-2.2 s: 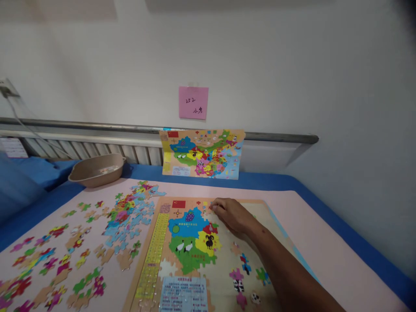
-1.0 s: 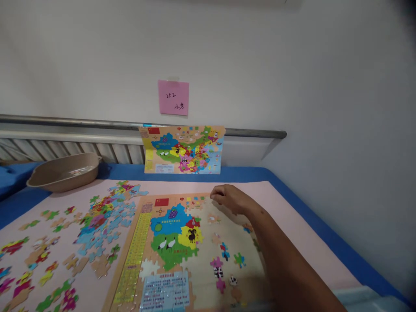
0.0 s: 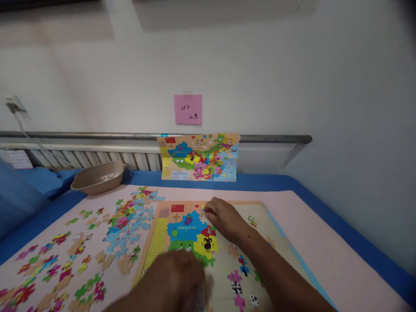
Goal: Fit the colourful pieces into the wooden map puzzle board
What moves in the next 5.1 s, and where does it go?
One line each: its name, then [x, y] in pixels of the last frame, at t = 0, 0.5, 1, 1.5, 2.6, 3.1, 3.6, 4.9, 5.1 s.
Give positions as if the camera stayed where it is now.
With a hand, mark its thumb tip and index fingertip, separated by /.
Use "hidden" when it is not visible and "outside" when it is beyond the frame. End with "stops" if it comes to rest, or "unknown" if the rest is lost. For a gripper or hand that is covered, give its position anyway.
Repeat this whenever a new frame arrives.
left hand: [202, 287]/[199, 306] [190, 214]/[196, 213] [197, 214]/[204, 218] [196, 213]/[201, 216] [191, 205]/[195, 209] [195, 216]/[197, 215] [201, 213]/[199, 215] [194, 214]/[198, 215] [197, 214]/[199, 215]

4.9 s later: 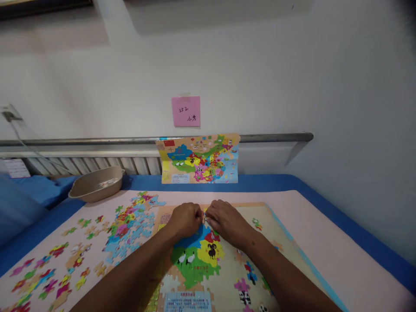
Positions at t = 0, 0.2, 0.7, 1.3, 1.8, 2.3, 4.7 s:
right hand: [208, 217]/[211, 222] [208, 217]/[211, 221] [208, 217]/[211, 221] [210, 217]/[210, 223] [210, 215]/[208, 217] [208, 215]/[208, 215] [208, 212]/[208, 210]

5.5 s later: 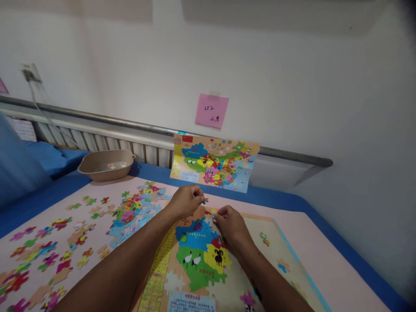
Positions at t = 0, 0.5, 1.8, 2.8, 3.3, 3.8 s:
small tan patterned puzzle piece: [205, 200] [206, 201] [206, 203] [206, 204] [206, 204] [218, 204]
left hand: [204, 197]/[201, 200] [205, 199]/[202, 202] [205, 200]/[204, 203] [203, 202]/[202, 204] [203, 202]/[202, 204] [218, 200]/[215, 202]
right hand: [216, 215]/[216, 215] [218, 218]/[217, 218] [218, 221]/[220, 226] [212, 224]/[209, 228] [205, 227]/[199, 226] [224, 204]/[220, 205]

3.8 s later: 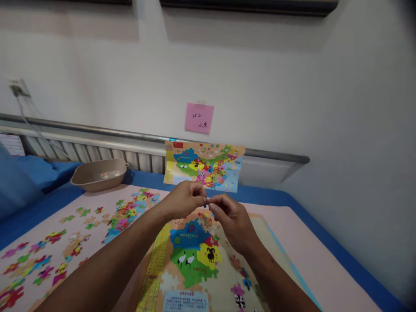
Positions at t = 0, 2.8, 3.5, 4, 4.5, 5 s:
small tan patterned puzzle piece: [206, 204] [220, 218] [216, 218] stops
right hand: [210, 203]/[208, 205] [222, 215]/[220, 219] [218, 221]/[217, 225] [220, 213]/[212, 203] [220, 209]/[214, 194] [220, 217]/[214, 219]

